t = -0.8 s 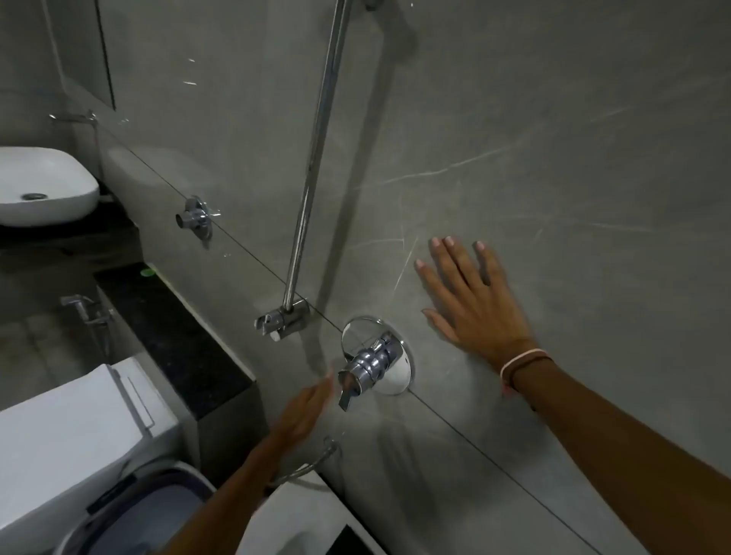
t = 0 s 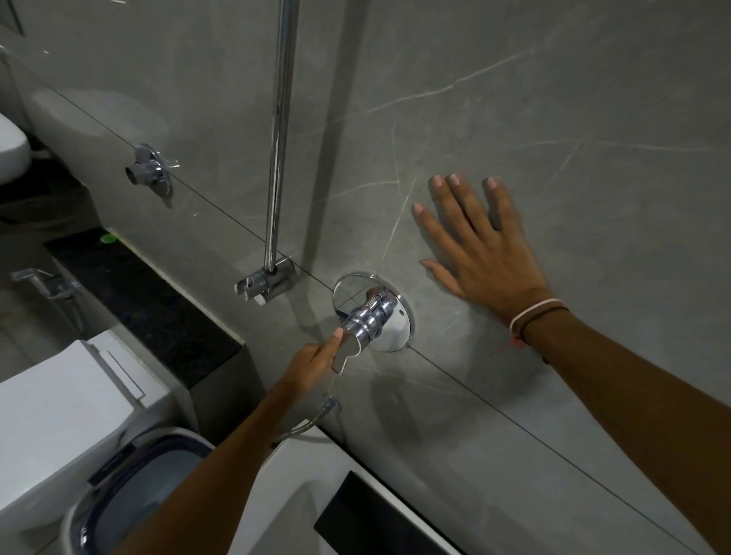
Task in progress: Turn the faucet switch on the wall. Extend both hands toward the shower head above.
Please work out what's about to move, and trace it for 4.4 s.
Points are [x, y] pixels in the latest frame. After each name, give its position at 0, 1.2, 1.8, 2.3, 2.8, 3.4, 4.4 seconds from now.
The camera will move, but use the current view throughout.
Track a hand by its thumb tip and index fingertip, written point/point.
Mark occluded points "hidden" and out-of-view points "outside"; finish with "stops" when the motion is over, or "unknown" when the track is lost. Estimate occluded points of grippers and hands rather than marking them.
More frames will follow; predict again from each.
chrome faucet lever handle: [361, 327] [376, 319] [380, 319] [379, 319] [377, 326] [377, 326] hidden
left hand: [342, 332]/[333, 364] [398, 322]/[386, 291] [404, 364]/[384, 310] [399, 370]/[382, 314] [407, 387]/[385, 316] [256, 315]/[188, 190] unknown
right hand: [427, 254]/[426, 195] [429, 256]/[426, 197] [428, 254]/[426, 196] [429, 254]/[426, 196] [432, 257]/[426, 196] [381, 147]/[393, 32] unknown

